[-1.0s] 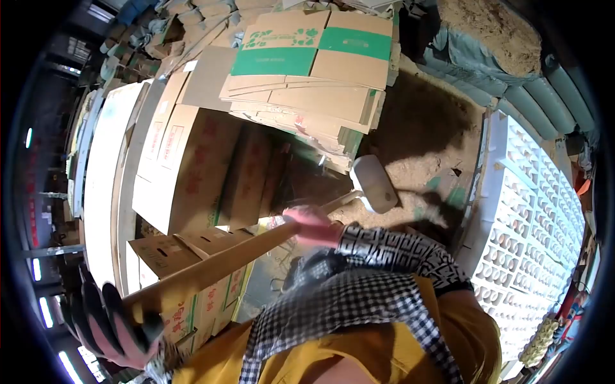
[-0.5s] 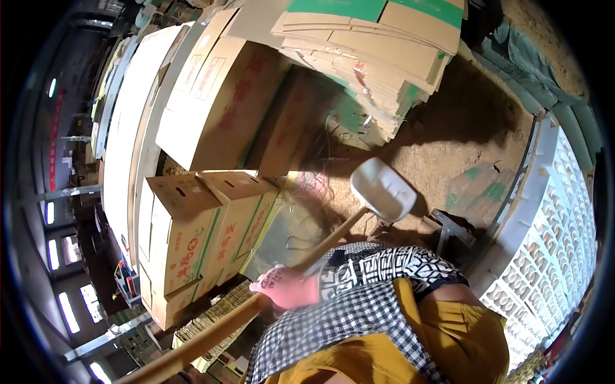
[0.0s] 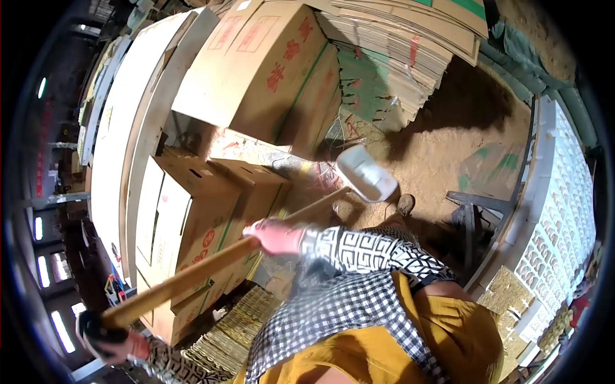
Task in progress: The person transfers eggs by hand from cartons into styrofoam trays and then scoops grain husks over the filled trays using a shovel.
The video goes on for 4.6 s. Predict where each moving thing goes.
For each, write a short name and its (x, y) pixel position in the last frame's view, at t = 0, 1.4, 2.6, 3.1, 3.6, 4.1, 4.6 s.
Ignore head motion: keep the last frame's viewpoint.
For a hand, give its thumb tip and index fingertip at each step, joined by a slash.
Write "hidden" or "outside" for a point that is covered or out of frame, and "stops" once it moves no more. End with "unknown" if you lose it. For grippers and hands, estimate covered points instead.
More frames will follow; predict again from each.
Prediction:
white shovel with wooden handle: (298, 216) (405, 198) (493, 97) (478, 110) (468, 95) (508, 77) (551, 162)
left hand: (98, 319)/(89, 323) (289, 328)/(285, 312) (471, 130)/(463, 126) (428, 157)/(418, 156) (396, 163)/(390, 156) (378, 151)/(375, 142) (362, 135)/(359, 125)
right hand: (257, 236)/(244, 234) (357, 231)/(348, 228) (474, 107)/(473, 109) (457, 121)/(455, 122) (414, 129)/(412, 130) (460, 95)/(457, 94) (531, 146)/(530, 149)

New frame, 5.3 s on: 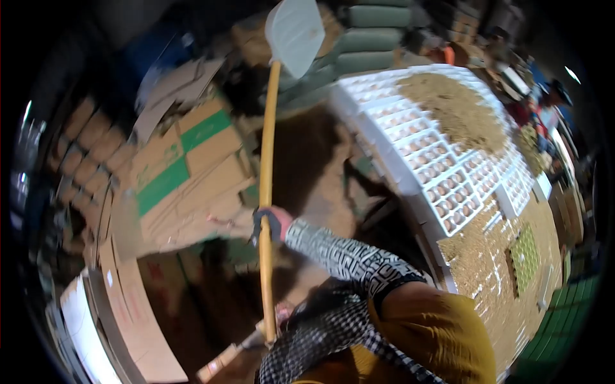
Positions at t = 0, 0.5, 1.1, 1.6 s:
white shovel with wooden handle: (266, 168) (286, 189) (292, 163) (326, 144)
left hand: (258, 321)/(249, 315) (270, 341)/(261, 339) (246, 213)/(233, 220) (321, 198)/(316, 199)
right hand: (257, 211)/(259, 216) (280, 222)/(281, 224) (285, 196)/(281, 199) (325, 158)/(326, 160)

